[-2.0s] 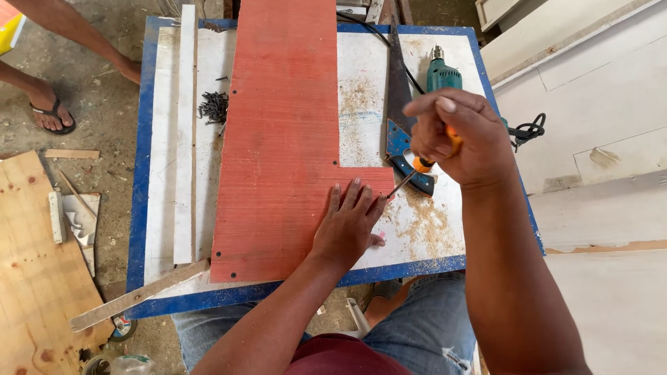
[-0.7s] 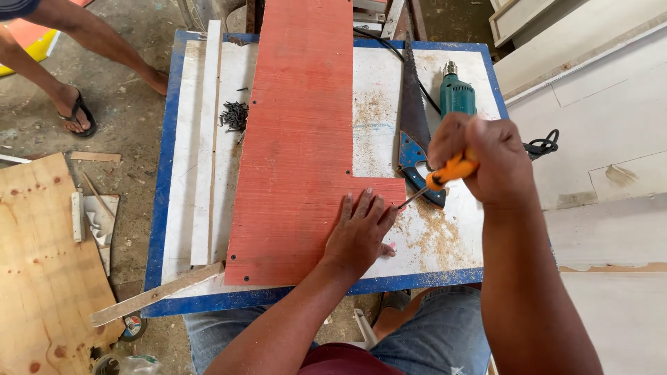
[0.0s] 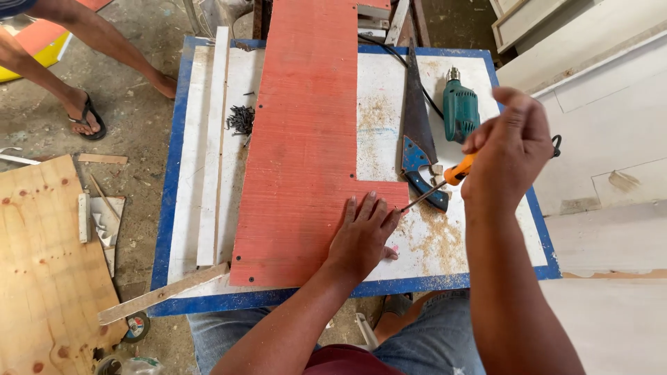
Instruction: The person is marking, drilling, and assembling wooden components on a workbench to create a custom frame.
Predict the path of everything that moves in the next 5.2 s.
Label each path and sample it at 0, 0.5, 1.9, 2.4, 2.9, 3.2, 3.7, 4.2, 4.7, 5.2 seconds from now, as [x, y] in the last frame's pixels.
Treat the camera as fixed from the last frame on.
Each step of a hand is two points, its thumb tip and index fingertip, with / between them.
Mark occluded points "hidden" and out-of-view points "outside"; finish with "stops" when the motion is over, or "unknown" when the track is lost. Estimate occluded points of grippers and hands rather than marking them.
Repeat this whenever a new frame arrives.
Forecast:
orange-handled screwdriver: [455, 174] [453, 173] [461, 174] [448, 189] [457, 180] [450, 177] [452, 182] [461, 177] stops
right hand: [521, 97]/[491, 98] [488, 116]/[478, 101] [510, 117]/[493, 106] [440, 169]/[463, 162] [500, 129]/[489, 109] [502, 149]/[466, 140] [489, 126]/[474, 150] [503, 124]/[485, 103] [515, 123]/[501, 110] [513, 126]/[496, 104]

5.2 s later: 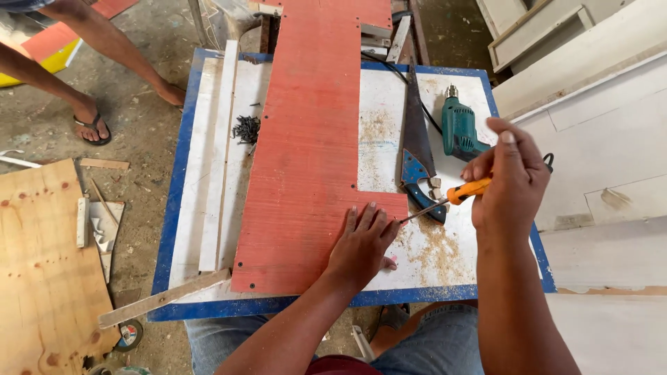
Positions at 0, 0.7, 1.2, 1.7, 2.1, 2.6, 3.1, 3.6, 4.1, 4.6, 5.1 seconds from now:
orange-handled screwdriver: [459, 194] [441, 203] [434, 208] [439, 205] [439, 205] [443, 206] [437, 204] [431, 210] [434, 209] [438, 198] [454, 195]
right hand: [508, 143]/[493, 122] [456, 171]/[441, 141] [443, 190]/[419, 173] [454, 187]/[446, 188] [455, 187]/[442, 187] [468, 179]/[450, 186] [451, 171]/[433, 168] [440, 186]/[416, 178] [448, 166]/[420, 154] [454, 146]/[437, 130] [496, 140]/[487, 119]

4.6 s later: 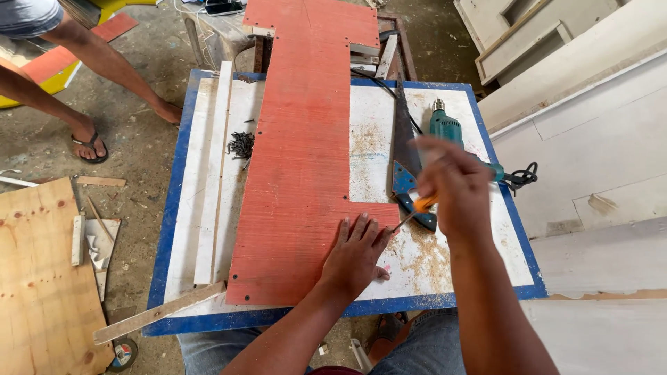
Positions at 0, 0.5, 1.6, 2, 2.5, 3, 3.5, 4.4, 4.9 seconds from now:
orange-handled screwdriver: [422, 205] [438, 203] [428, 205] [431, 203] [431, 207] [426, 206] [426, 206] [441, 207] [442, 205]
right hand: [435, 156]/[419, 142] [474, 149]/[465, 131] [439, 158]/[426, 146] [457, 153]/[444, 138] [454, 161]/[439, 147] [439, 162]/[425, 149] [430, 169]/[421, 153] [471, 165]/[470, 140] [485, 160]/[478, 134]

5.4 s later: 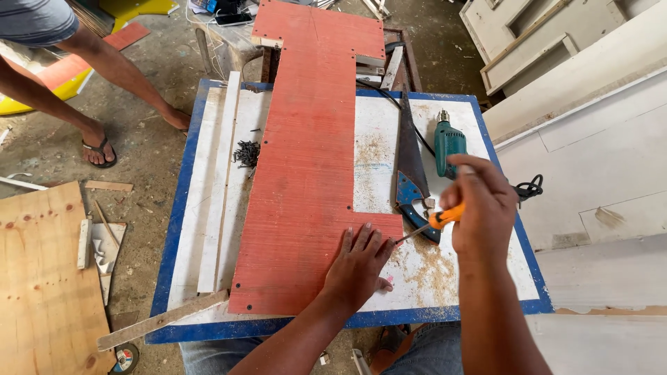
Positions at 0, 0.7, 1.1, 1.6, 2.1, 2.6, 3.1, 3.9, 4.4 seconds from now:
orange-handled screwdriver: [440, 219] [431, 227] [427, 222] [427, 220] [424, 226] [428, 232] [429, 233] [430, 223] [432, 226]
right hand: [465, 172]/[452, 158] [426, 202]/[404, 185] [428, 181]/[409, 163] [424, 187]/[411, 169] [427, 207]/[403, 186] [422, 228]/[394, 209] [441, 217]/[417, 198] [446, 180]/[429, 167] [439, 187]/[424, 172]

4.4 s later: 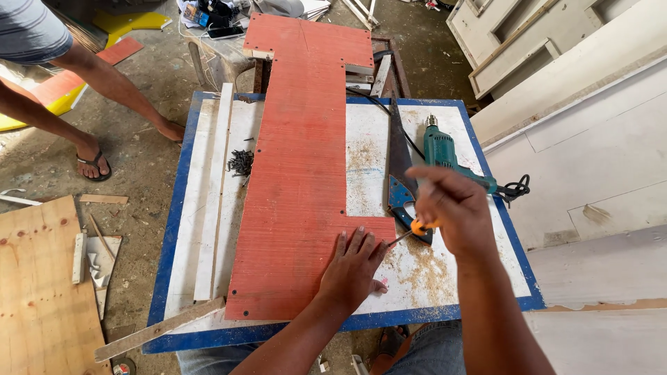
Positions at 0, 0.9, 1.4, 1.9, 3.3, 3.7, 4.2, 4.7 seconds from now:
orange-handled screwdriver: [420, 226] [434, 216] [431, 212] [423, 217] [425, 216] [429, 213] [425, 216] [424, 220]
right hand: [425, 188]/[410, 174] [465, 167]/[450, 156] [467, 160]/[454, 143] [438, 171]/[427, 159] [446, 167]/[434, 154] [454, 163]/[445, 148] [450, 168]/[441, 153] [441, 173]/[432, 159]

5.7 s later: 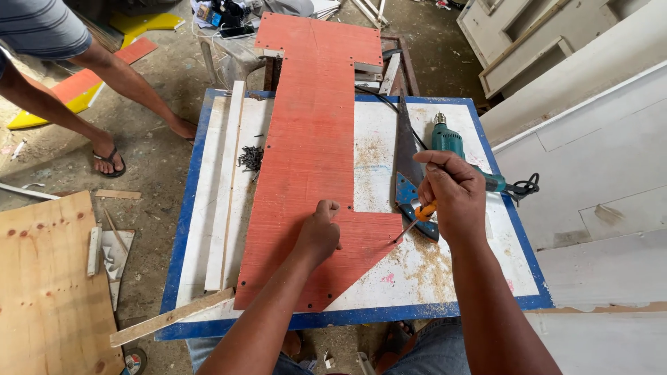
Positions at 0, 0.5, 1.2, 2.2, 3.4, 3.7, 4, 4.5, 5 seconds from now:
orange-handled screwdriver: [424, 211] [426, 211] [424, 211] [430, 211] [427, 212] [425, 213] [426, 216] [430, 224] [426, 218]
left hand: [334, 232]/[339, 211] [329, 250]/[331, 228] [347, 249]/[341, 223] [397, 242]/[397, 239] [331, 239]/[309, 213] [354, 234]/[354, 216] [324, 219]/[302, 207] [404, 239]/[404, 234] [397, 240]/[398, 237]
right hand: [434, 168]/[419, 157] [436, 167]/[422, 156] [430, 169]/[416, 156] [455, 171]/[448, 147] [440, 163]/[429, 148] [434, 186]/[414, 153] [440, 181]/[425, 141] [418, 204]/[399, 184] [411, 211]/[387, 195]

